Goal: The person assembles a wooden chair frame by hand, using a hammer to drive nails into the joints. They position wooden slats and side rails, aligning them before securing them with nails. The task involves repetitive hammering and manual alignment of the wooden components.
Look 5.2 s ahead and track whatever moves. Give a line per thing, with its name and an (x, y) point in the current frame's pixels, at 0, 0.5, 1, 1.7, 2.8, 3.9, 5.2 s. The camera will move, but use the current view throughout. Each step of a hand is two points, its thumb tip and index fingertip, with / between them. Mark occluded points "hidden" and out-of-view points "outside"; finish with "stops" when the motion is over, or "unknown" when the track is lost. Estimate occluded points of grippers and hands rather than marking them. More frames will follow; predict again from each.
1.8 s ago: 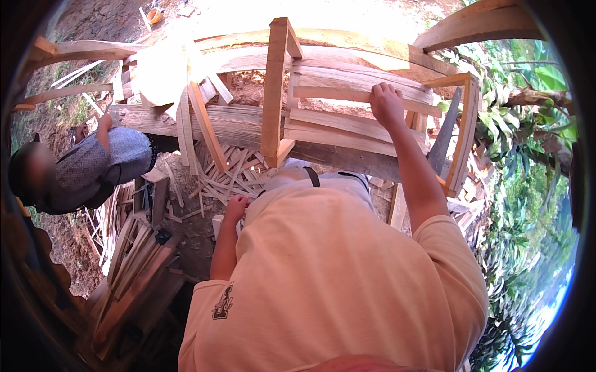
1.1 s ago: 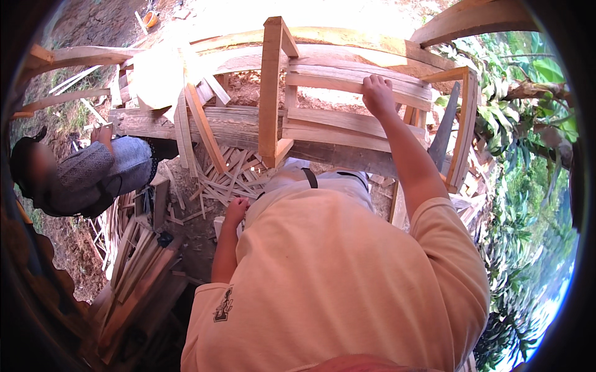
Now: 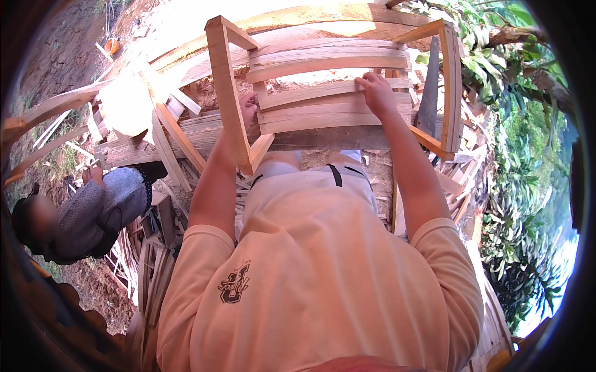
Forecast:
left hand: (255, 107)/(255, 93) (254, 106)/(258, 89) (260, 107)/(257, 89) (267, 114)/(256, 89) (270, 113)/(257, 91) (262, 97)/(252, 102) (266, 95)/(259, 100)
right hand: (365, 91)/(359, 79) (364, 88)/(354, 80) (359, 87)/(353, 80) (369, 92)/(384, 78) (370, 91)/(384, 78) (376, 84)/(414, 88) (381, 84)/(417, 87)

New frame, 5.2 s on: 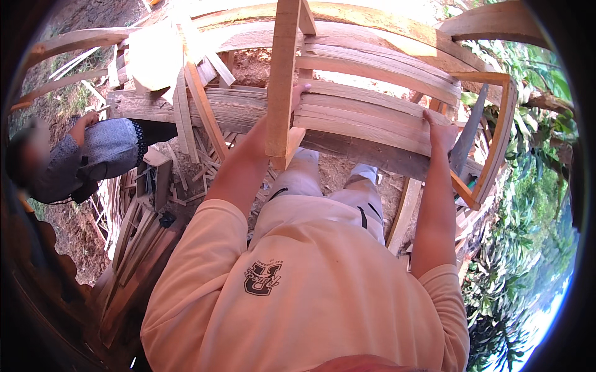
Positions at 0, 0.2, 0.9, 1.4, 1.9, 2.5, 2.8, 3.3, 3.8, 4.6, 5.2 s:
green and black claw hammer: (450, 204) (450, 204) (450, 204) (450, 204) (450, 204) (450, 204) (462, 193) (467, 194) (420, 241) (390, 229) (399, 227)
left hand: (307, 86)/(297, 89) (307, 83)/(299, 87) (178, 108)/(175, 107) (178, 108)/(178, 104) (168, 109)/(166, 108) (168, 128)/(166, 125) (238, 166)/(235, 164) (245, 161)/(242, 159) (266, 98)/(263, 96) (293, 83)/(292, 82) (324, 86)/(326, 82)
right hand: (423, 112)/(455, 125) (426, 113)/(456, 127) (411, 207)/(428, 198) (399, 217)/(418, 209) (395, 223)/(411, 222) (443, 204)/(448, 209) (444, 183)/(445, 188) (450, 190)/(453, 192) (409, 237)/(405, 242) (382, 230)/(378, 233) (381, 231)/(379, 235)

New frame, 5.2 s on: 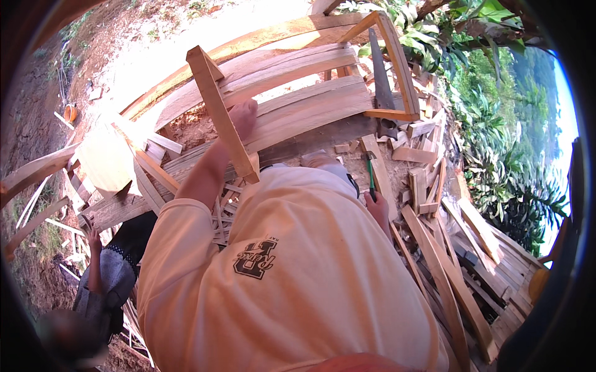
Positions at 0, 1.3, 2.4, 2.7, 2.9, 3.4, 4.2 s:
green and black claw hammer: (372, 175) (365, 180) (362, 175) (364, 179) (363, 180) (366, 176) (330, 113)
left hand: (252, 114)/(252, 110) (261, 117)/(254, 108) (255, 105)/(254, 107) (267, 104)/(266, 104) (269, 107)/(269, 106) (253, 102)/(253, 103) (236, 121)/(226, 123)
right hand: (366, 194)/(367, 199) (360, 198)/(362, 203) (359, 192)/(361, 197) (359, 197)/(361, 202) (358, 197)/(360, 202) (362, 192)/(364, 196) (346, 126)/(348, 119)

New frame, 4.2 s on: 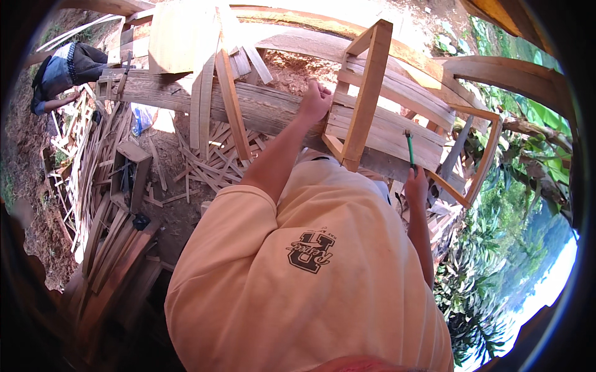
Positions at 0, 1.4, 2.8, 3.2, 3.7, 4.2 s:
green and black claw hammer: (411, 152) (376, 125) (371, 127) (376, 131) (378, 137) (378, 137)
left hand: (330, 95)/(320, 90) (317, 93)/(317, 94) (334, 89)/(335, 90) (342, 95)/(341, 97) (340, 102)/(340, 101) (338, 101)/(339, 99)
right hand: (412, 169)/(415, 165) (379, 146)/(382, 137) (370, 147)/(373, 140) (379, 149)/(382, 141) (414, 130)/(425, 122) (413, 131)/(422, 129)

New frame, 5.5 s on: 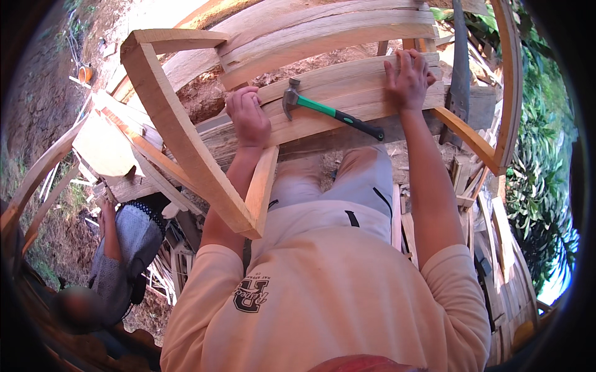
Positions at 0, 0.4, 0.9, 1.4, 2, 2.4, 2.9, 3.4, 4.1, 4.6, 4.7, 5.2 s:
left hand: (257, 98)/(258, 98) (253, 99)/(256, 99) (251, 110)/(251, 108) (252, 112)/(252, 109) (234, 103)/(241, 104) (235, 104)/(241, 97) (234, 103)/(241, 97) (235, 103)/(241, 98) (219, 107)/(230, 106) (221, 107)/(233, 107) stops
right hand: (386, 64)/(398, 54) (386, 67)/(388, 52) (389, 62)/(392, 56) (382, 65)/(382, 50) (381, 68)/(379, 54) (379, 68)/(381, 51) (378, 70)/(382, 54) (378, 71)/(382, 55) (371, 69)/(384, 54) (385, 62)/(417, 47) (388, 60)/(428, 48) (401, 59)/(441, 58)

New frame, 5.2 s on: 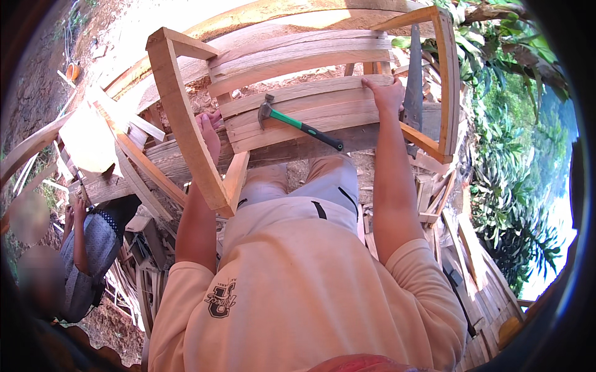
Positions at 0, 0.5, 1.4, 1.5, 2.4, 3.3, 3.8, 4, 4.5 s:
orange-tinted wooden slat: (298, 62) (298, 62) (298, 62) (298, 62) (296, 71) (303, 76) stops
left hand: (204, 114)/(214, 115) (205, 121)/(216, 121) (206, 122)/(216, 122) (206, 124)/(216, 124) (195, 101)/(205, 100) (196, 98)/(206, 98) (196, 104)/(204, 103) (200, 109)/(207, 109) (202, 111)/(209, 111)
right hand: (361, 80)/(397, 79) (365, 79)/(395, 79) (365, 80)/(395, 77) (365, 80)/(395, 77) (341, 65)/(333, 56) (343, 78)/(344, 71) (340, 94)/(342, 78) (342, 94)/(341, 80) (338, 90)/(339, 75)

